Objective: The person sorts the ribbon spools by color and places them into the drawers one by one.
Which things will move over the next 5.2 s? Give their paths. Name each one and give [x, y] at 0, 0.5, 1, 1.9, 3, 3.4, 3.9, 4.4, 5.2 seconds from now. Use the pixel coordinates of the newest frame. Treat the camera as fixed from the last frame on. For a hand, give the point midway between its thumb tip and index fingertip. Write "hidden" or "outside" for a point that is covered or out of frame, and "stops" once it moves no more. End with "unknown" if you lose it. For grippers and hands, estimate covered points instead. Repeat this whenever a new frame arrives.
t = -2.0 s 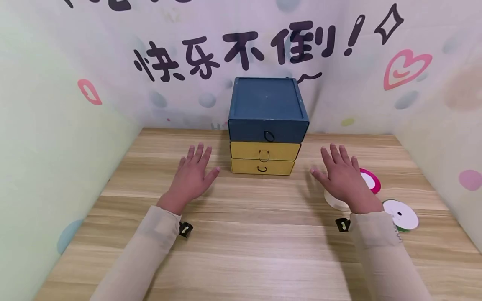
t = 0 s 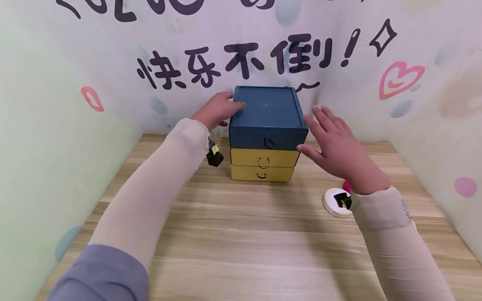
blue plastic drawer with black loop handle: [268, 139] [268, 139] [268, 139] [268, 139] [267, 139] [266, 140] [268, 143] [268, 147] [267, 154]
right hand: [301, 133] [290, 133] [275, 140] [263, 149] [270, 150] [270, 152] [270, 156] [270, 160] [270, 171]

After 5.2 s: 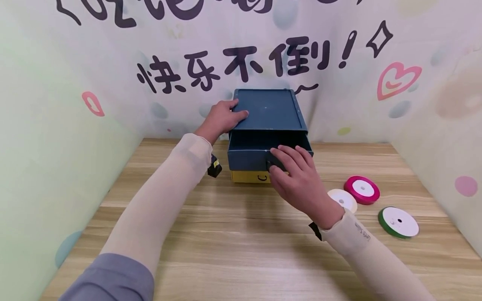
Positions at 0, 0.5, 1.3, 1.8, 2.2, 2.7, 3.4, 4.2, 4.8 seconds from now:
blue plastic drawer with black loop handle: [267, 156] [268, 162] [270, 169] stops
right hand: [270, 172] [270, 182] [271, 197] [271, 201] [271, 203] [271, 198] [317, 168] [370, 155] [361, 169]

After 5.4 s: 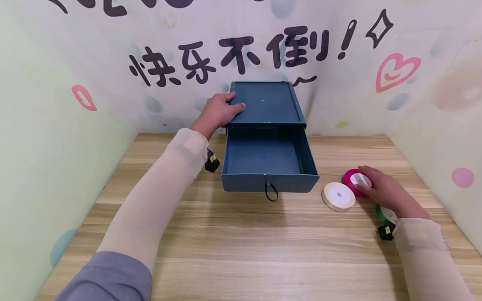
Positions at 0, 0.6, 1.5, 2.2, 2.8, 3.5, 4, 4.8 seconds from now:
magenta ribbon spool: [359, 182] [359, 181] [358, 181] [358, 181] [364, 177] [365, 168] [365, 164] [366, 156]
right hand: [354, 177] [352, 182] [351, 185] [352, 182] [355, 179] [360, 171] [360, 167] [361, 160]

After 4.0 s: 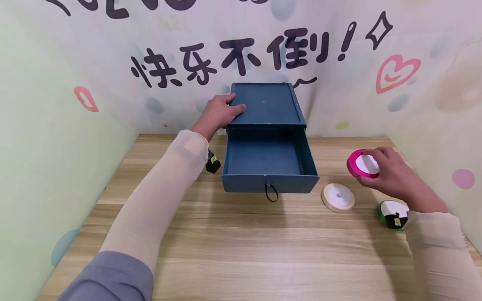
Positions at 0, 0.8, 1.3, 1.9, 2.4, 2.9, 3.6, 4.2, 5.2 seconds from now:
magenta ribbon spool: [364, 165] [365, 157] [366, 151] [365, 146] [360, 143] [354, 142] [348, 138] [334, 133] [312, 130]
right hand: [360, 168] [361, 161] [362, 156] [361, 151] [356, 149] [349, 149] [343, 144] [329, 141] [308, 138]

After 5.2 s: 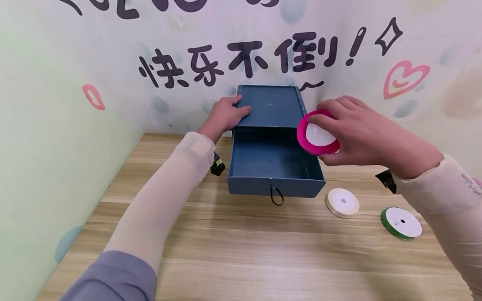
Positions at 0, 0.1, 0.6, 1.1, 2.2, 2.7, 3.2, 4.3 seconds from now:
magenta ribbon spool: [319, 134] [315, 135] [300, 138] [288, 140] [276, 152] [273, 154] stops
right hand: [315, 142] [312, 144] [297, 148] [285, 149] [274, 160] stops

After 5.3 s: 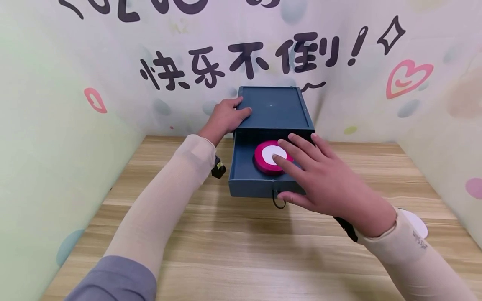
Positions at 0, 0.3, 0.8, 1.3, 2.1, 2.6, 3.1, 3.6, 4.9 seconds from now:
blue plastic drawer with black loop handle: [276, 176] [275, 176] [274, 171] [272, 159] [272, 146] [273, 142] stops
right hand: [276, 178] [275, 173] [277, 160] [277, 146] [276, 131] [275, 127] [276, 127] [282, 130] [270, 178]

